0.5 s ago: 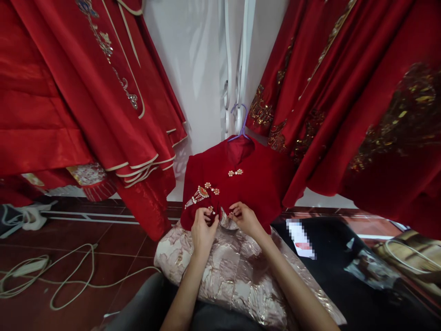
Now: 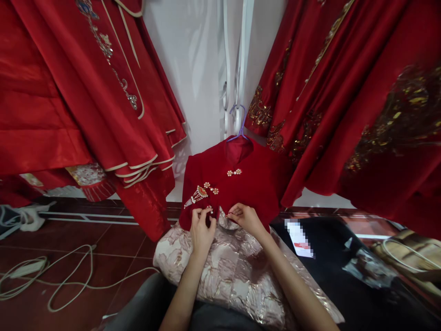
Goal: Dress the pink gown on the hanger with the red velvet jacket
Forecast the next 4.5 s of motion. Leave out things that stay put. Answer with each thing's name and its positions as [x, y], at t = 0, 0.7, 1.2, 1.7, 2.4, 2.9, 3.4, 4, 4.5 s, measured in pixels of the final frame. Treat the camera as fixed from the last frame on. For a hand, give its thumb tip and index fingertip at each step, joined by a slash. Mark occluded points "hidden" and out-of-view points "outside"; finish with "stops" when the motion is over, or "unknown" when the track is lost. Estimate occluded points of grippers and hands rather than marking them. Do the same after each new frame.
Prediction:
left hand: [211, 216]/[212, 209] [213, 213]/[211, 209] [213, 212]/[212, 208] [204, 210]/[202, 205] [212, 214]/[214, 208] [215, 213]/[215, 212] [213, 205]/[213, 204] [213, 187]/[214, 187] [230, 174]/[231, 170]
right hand: [229, 215]/[230, 214] [218, 210]/[216, 207] [217, 208]/[214, 206] [222, 210]/[218, 206] [224, 222]/[223, 212] [222, 216]/[222, 212] [221, 215]/[224, 216] [225, 216]/[229, 217] [233, 223]/[235, 225]

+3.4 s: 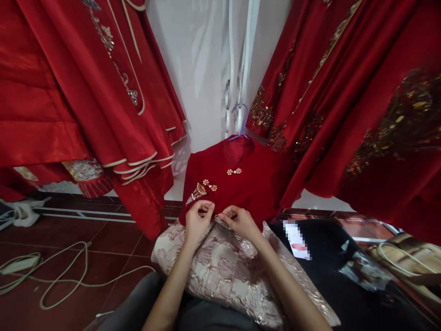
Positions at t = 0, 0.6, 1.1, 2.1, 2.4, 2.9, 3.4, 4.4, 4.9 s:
red velvet jacket: [236, 184] [238, 182] [240, 184] [240, 181] [240, 159] [233, 170] [182, 221] stops
pink brocade gown: [228, 268] [228, 268] [228, 268] [228, 268] [228, 268] [237, 247] [237, 248] [236, 255] [239, 254]
purple clothes hanger: [241, 134] [241, 134] [241, 134] [241, 134] [241, 134] [241, 134] [242, 148] [238, 152] [238, 152]
left hand: [212, 204]/[212, 203] [213, 187]/[214, 186] [230, 174]/[231, 170] [207, 171]/[205, 151] [187, 154]/[189, 148] [191, 197]/[185, 198] [205, 158]/[201, 152] [202, 185]/[199, 189] [241, 192]/[240, 192]
right hand: [220, 215]/[222, 216] [224, 216]/[228, 217] [232, 224]/[234, 225] [228, 174]/[246, 163] [270, 162]/[283, 151] [288, 173]/[287, 171] [285, 176]/[280, 164] [286, 204]/[287, 213] [285, 185]/[280, 187]

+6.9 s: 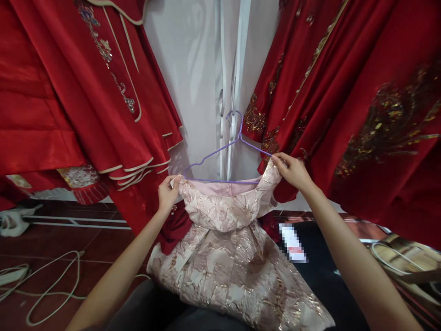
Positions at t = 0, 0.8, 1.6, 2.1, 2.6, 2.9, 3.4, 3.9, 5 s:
red velvet jacket: [176, 227] [176, 227] [205, 166] [217, 163] [217, 164] [224, 165] [232, 164] [235, 164] [237, 188]
pink brocade gown: [229, 252] [229, 251] [229, 249] [230, 249] [230, 251] [230, 250] [230, 277] stops
purple clothes hanger: [236, 157] [237, 156] [236, 156] [233, 156] [233, 156] [232, 156] [235, 140] stops
left hand: [180, 178]/[180, 178] [197, 174]/[194, 172] [195, 147]/[195, 146] [212, 143]/[213, 145] [212, 144]/[213, 144] [212, 143]/[213, 145] [196, 151]/[203, 150] [188, 146]/[193, 143] [229, 173]/[227, 176]
right hand: [273, 159]/[270, 160] [270, 160]/[268, 164] [267, 161]/[265, 168] unknown

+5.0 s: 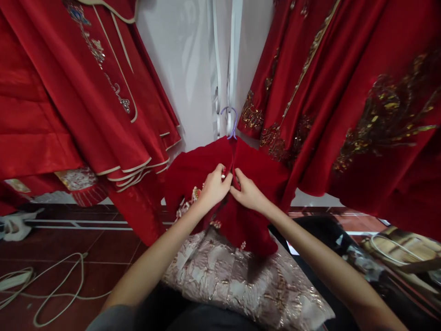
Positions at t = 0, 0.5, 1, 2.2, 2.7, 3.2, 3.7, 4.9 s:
red velvet jacket: [233, 186] [229, 190] [229, 191] [230, 194] [230, 194] [230, 193] stops
left hand: [226, 171]/[224, 174] [217, 186]/[217, 179] [220, 185]/[224, 183] [231, 187]/[233, 186] [231, 187]/[233, 186] [233, 185]/[234, 185] [228, 183]/[232, 185] [217, 210]/[215, 209]
right hand: [232, 187]/[233, 181] [235, 184]/[237, 177] [233, 187]/[233, 181] [236, 182]/[238, 177] [236, 185]/[235, 176] [235, 181]/[234, 172] [241, 207]/[242, 180] [220, 213]/[224, 206]

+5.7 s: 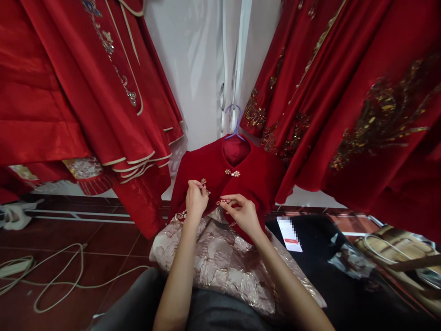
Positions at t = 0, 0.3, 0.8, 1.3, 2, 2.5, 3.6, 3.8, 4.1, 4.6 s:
left hand: [204, 188]/[201, 185] [205, 186]/[201, 184] [205, 181]/[204, 182] [207, 186]/[207, 183] [206, 214]/[202, 207] [205, 219]/[203, 212] [203, 214]/[204, 206] [206, 212]/[205, 207] [206, 210]/[206, 206] [205, 208]/[206, 206]
right hand: [223, 203]/[222, 199] [223, 202]/[221, 198] [212, 185]/[210, 182] [213, 183]/[211, 180] [231, 204]/[228, 203] [227, 214]/[229, 211] [211, 207]/[214, 206] stops

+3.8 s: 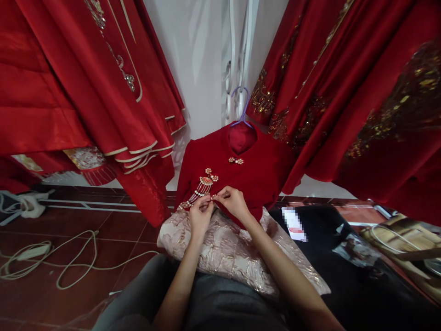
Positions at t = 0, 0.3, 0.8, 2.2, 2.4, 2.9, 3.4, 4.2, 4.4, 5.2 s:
left hand: [211, 202]/[210, 197] [211, 201]/[211, 196] [209, 199]/[211, 196] [211, 201]/[212, 198] [212, 200]/[211, 200] [213, 201]/[210, 201] [211, 180]/[214, 179] [213, 175]/[216, 174] [210, 176]/[215, 174] [235, 168]/[237, 162]
right hand: [216, 197]/[218, 197] [216, 196]/[218, 197] [216, 195]/[217, 196] [222, 204]/[221, 196] [221, 205]/[219, 197] [220, 206]/[217, 200] [227, 205]/[231, 202] [227, 206]/[232, 202] [227, 207]/[232, 204] [246, 220]/[249, 214]

